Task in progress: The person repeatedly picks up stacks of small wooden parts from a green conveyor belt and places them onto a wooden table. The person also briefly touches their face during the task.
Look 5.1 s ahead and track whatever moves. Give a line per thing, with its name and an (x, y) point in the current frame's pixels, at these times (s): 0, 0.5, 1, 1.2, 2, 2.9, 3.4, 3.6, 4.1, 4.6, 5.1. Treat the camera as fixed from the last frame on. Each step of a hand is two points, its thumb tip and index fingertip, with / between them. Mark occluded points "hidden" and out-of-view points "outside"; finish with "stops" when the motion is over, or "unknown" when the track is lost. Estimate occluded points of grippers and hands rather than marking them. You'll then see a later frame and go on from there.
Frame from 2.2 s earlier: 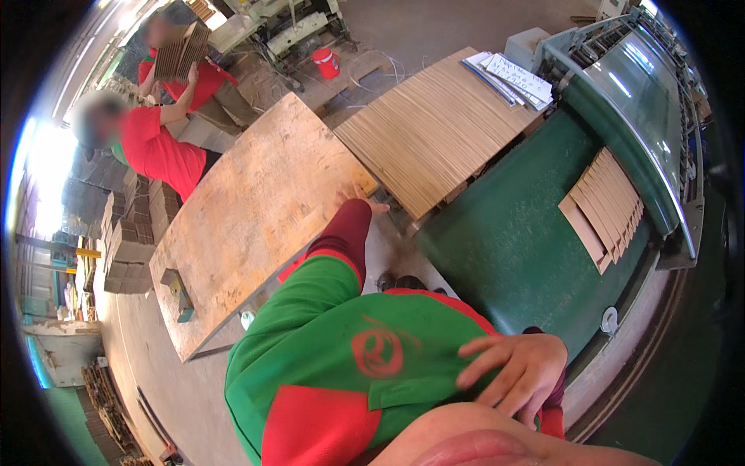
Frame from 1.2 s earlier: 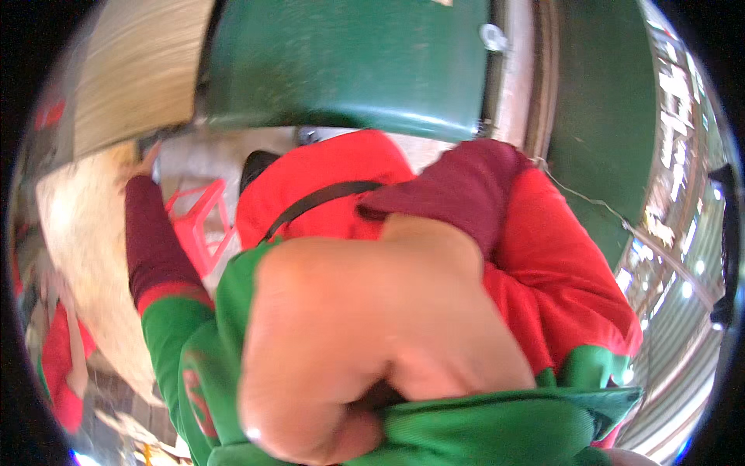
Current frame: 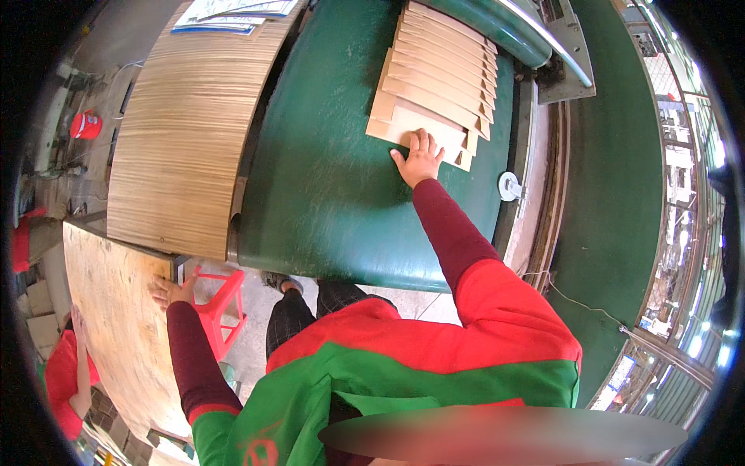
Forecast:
stack of folded cardboard boxes: (434, 91) (434, 91) (434, 91) (434, 91) (419, 120) (331, 266) (372, 210) (382, 181) (353, 233) (248, 280) (81, 331)
right hand: (395, 150)/(416, 132) (421, 109)/(433, 108) (434, 72)/(442, 69) (431, 64)/(443, 63) (440, 53)/(453, 48) (363, 176)/(400, 159) (422, 120)/(439, 109) (428, 111)/(444, 106) (415, 183)/(432, 122) (283, 234)/(278, 134) (107, 327)/(87, 336)

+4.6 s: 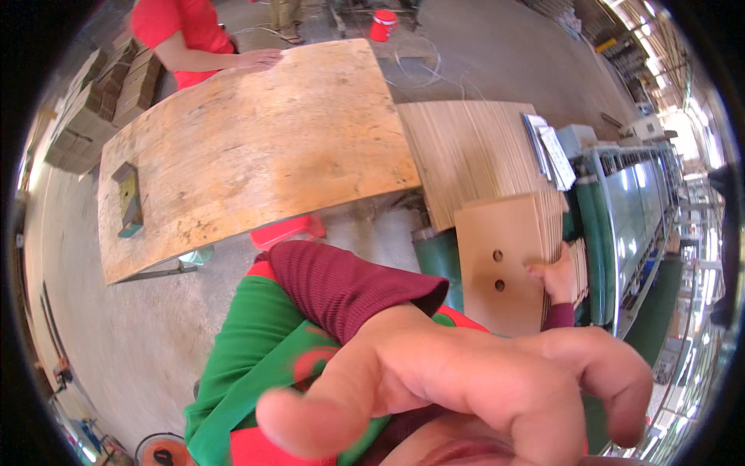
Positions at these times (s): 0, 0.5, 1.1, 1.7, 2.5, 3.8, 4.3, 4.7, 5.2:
stack of folded cardboard boxes: (506, 262) (342, 80) (311, 98) (312, 109) stops
left hand: (269, 376)/outside (92, 305)/outside (126, 293)/(126, 432) (165, 272)/(176, 441) (456, 225)/(473, 244) (555, 424)/(541, 428) (555, 400)/(573, 465) (533, 434)/(536, 433) (453, 311)/(450, 308)
right hand: (531, 268)/(561, 245) (353, 120)/(347, 91) (303, 165)/(298, 127) (348, 233)/(349, 221) (406, 310)/(418, 304) (476, 319)/(481, 316) (466, 324)/(470, 321) (462, 323)/(466, 319) (526, 305)/(519, 302)

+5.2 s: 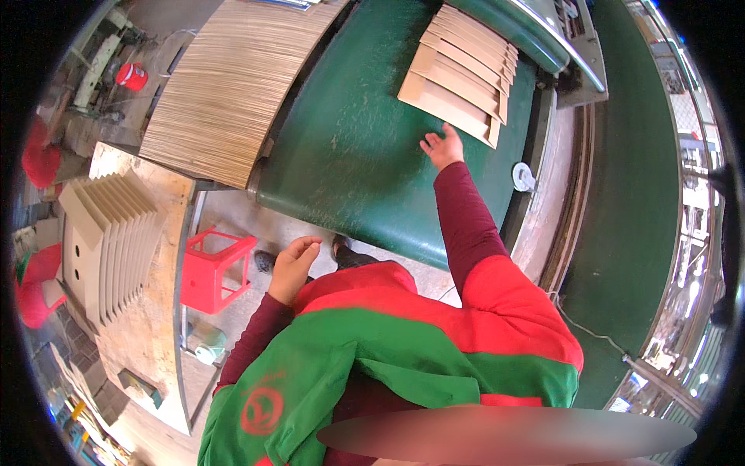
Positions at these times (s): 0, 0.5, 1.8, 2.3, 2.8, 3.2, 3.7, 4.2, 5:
stack of folded cardboard boxes: (460, 77) (455, 72) (442, 57) (433, 57) (439, 56) (450, 48) (471, 65) (467, 72) (476, 89)
folded cardboard box with two holes: hidden hidden (465, 78) (461, 69) (477, 56) (518, 144) (509, 269) (478, 248) (486, 369)
left hand: (317, 245)/(320, 239) (368, 153)/(369, 153) (439, 86)/(435, 92) (450, 78)/(445, 81) (460, 70)/(433, 79) (435, 66)/(433, 78) (436, 74)/(431, 81) (427, 83)/(420, 94) (449, 96)/(442, 81)
right hand: (444, 126)/(438, 127) (476, 100)/(470, 95) (499, 95)/(478, 89) (509, 94)/(497, 93) (541, 93)/(536, 89) (560, 190)/(556, 185) (554, 337)/(552, 331) (516, 271)/(526, 265) (476, 419)/(490, 429)

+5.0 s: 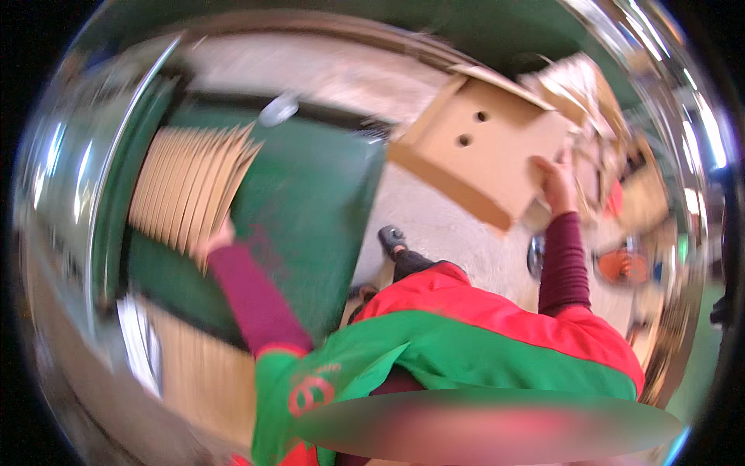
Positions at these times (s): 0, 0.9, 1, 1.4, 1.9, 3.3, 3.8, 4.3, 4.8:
stack of folded cardboard boxes: (196, 186) (211, 171) (212, 173) (230, 201) (219, 205) (195, 195) (194, 188) (198, 186) (200, 191)
folded cardboard box with two holes: (480, 142) (604, 145) (604, 145) hidden hidden hidden hidden hidden hidden
left hand: (209, 206)/(198, 210) (217, 187)/(220, 188) (207, 202)/(214, 195) (240, 254)/(240, 238) (249, 225)/(245, 219) (205, 215)/(204, 216) (180, 208)/(185, 202) (240, 253)/(248, 248) (279, 306)/(280, 303)
right hand: (536, 157)/(550, 137) (551, 93)/(552, 87) (484, 104)/(483, 95) (288, 214)/(271, 204) (241, 209)/(237, 201) (232, 194)/(208, 189) (210, 188)/(186, 176) (196, 184)/(174, 177) (194, 184)/(168, 172)

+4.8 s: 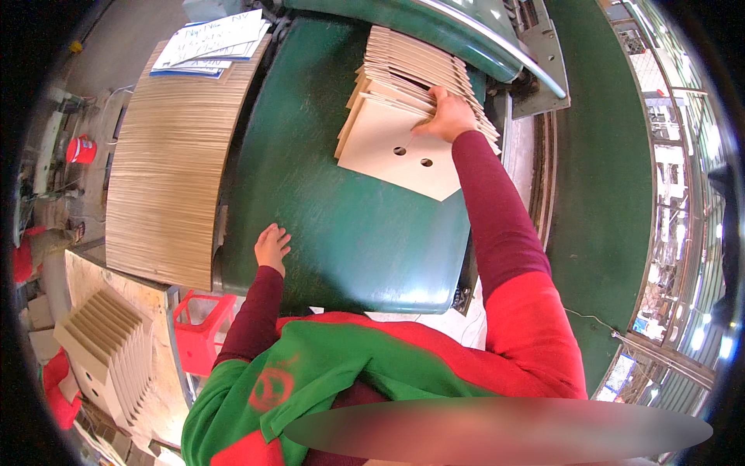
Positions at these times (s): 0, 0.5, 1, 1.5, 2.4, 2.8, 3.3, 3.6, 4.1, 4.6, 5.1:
stack of folded cardboard boxes: (407, 137) (365, 144) (369, 187) (383, 268) (66, 407) (82, 383) (84, 369) (93, 365) (88, 363) hidden hidden
left hand: (274, 228)/(276, 225) (256, 246)/(258, 242) (265, 267)/(265, 260) outside/(326, 447) outside outside outside outside outside outside outside
right hand: (417, 132)/(433, 95) (420, 136)/(437, 93) (419, 151)/(437, 105) (423, 166)/(436, 138) (94, 448)/(83, 433) (94, 403)/(102, 379) (97, 379)/(108, 359) (100, 369)/(107, 354) (103, 360)/(106, 336) (292, 352)/(299, 343) (329, 316)/(333, 308)

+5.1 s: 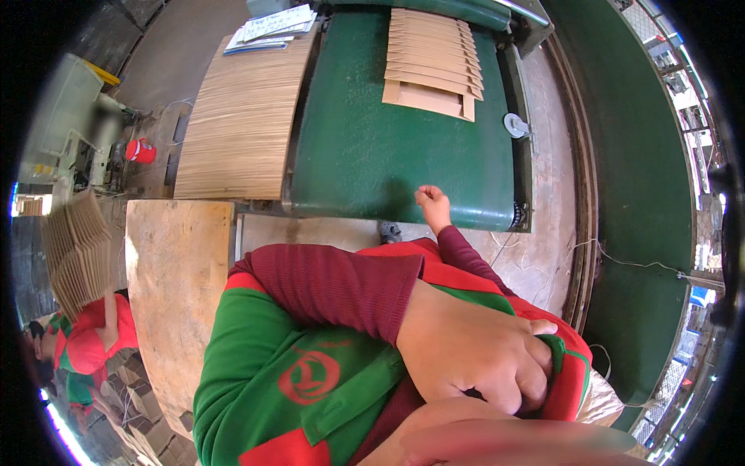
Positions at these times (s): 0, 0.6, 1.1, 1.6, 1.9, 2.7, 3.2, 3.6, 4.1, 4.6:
stack of folded cardboard boxes: (433, 64) (433, 64) (433, 64) (433, 64) (433, 64) (425, 68) (428, 67) (424, 77) (446, 32) (433, 43)
left hand: (461, 437)/(477, 402) (511, 276)/(497, 282) (489, 269)/(533, 244) (412, 154)/(428, 143) (316, 212)/(319, 213) (321, 239)/(324, 241) (381, 191)/(390, 198) (405, 133)/(413, 140) (422, 45)/(427, 61) (417, 53)/(438, 65)
right hand: (416, 194)/(419, 191) (423, 121)/(432, 107) (427, 84)/(438, 83) (423, 70)/(437, 60) (423, 60)/(434, 54) (423, 67)/(436, 47) (417, 82)/(435, 67) (421, 77)/(438, 64) (438, 30)/(446, 30) (448, 74)/(446, 43)

